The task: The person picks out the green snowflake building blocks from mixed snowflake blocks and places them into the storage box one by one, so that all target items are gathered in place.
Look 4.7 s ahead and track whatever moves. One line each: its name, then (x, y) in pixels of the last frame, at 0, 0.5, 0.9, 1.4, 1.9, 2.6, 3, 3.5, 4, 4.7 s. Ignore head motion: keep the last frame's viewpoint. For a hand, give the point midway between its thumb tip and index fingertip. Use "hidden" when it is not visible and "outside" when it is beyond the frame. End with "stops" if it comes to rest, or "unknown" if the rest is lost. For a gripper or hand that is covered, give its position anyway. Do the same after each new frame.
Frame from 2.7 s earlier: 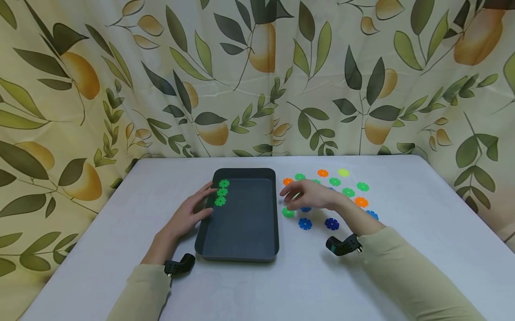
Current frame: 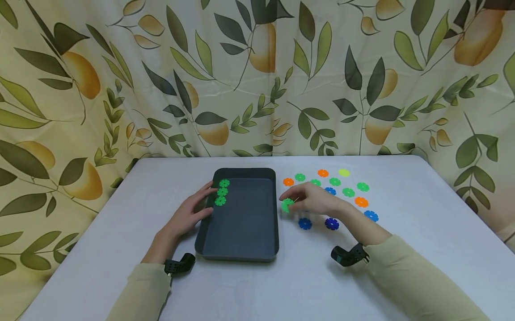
green snowflake block: (287, 205) (279, 198) (271, 193) (257, 190) (240, 194) (227, 204) (220, 208) (217, 209) stops
right hand: (293, 204) (286, 196) (277, 192) (263, 189) (247, 194) (236, 203) (230, 206) (229, 204) (231, 204) (246, 195)

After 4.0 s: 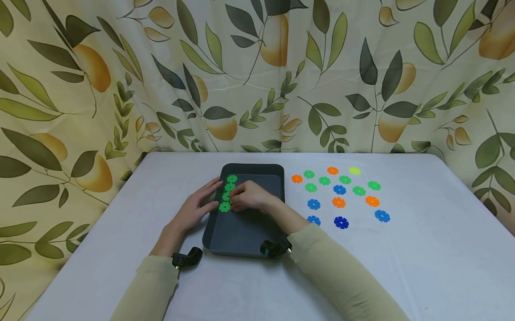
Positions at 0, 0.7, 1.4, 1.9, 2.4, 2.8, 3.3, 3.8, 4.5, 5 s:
right hand: (238, 199) (254, 191) (294, 176) (309, 174) (312, 175) (316, 176) (317, 177) (318, 180) (318, 184) (317, 186)

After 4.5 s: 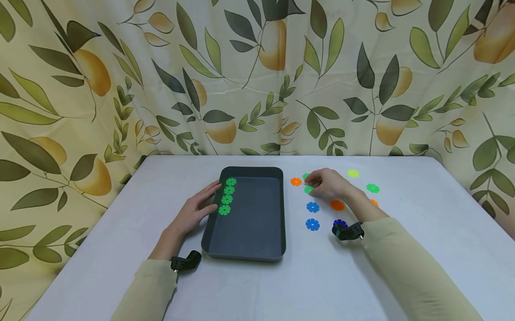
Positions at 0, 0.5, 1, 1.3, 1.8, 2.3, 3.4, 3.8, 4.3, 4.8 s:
green snowflake block: (310, 190) (309, 189) (308, 190) (307, 189) (302, 185) (287, 182) (245, 201) (236, 210) (229, 215) (226, 218)
right hand: (317, 187) (315, 189) (315, 190) (315, 188) (307, 185) (293, 182) (252, 200) (244, 208) (239, 213) (238, 215)

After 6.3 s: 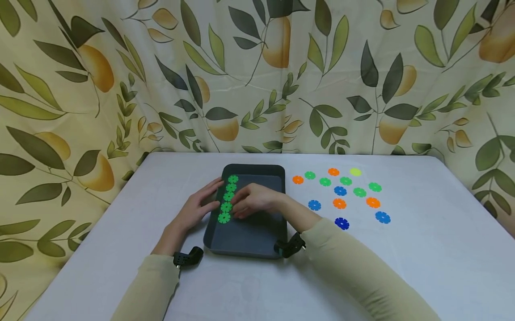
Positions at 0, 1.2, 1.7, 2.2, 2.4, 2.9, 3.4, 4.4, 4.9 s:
right hand: (242, 207) (290, 183) (320, 178) (340, 176) (346, 177) (358, 177) (366, 181) (365, 191) (362, 192)

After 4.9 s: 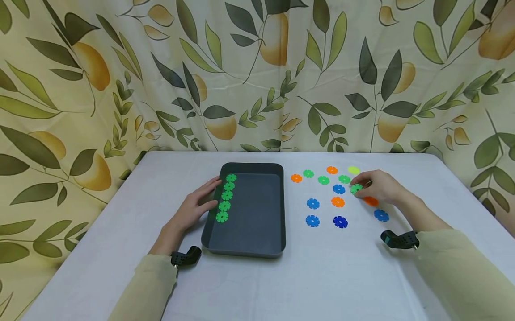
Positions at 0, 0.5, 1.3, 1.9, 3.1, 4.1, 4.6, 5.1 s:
green snowflake block: (356, 189) (354, 188) (327, 181) (290, 177) (250, 171) (244, 176) stops
right hand: (361, 190) (360, 187) (331, 179) (297, 174) (258, 169) (253, 173) (254, 172) (259, 170)

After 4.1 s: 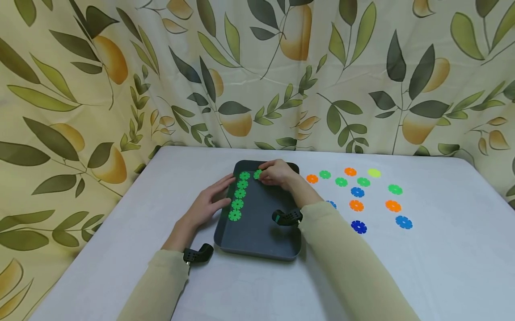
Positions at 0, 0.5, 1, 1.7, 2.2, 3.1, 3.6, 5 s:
right hand: (268, 172) (268, 171) (273, 169) (292, 166) (319, 167) (348, 166) (350, 167) (347, 180)

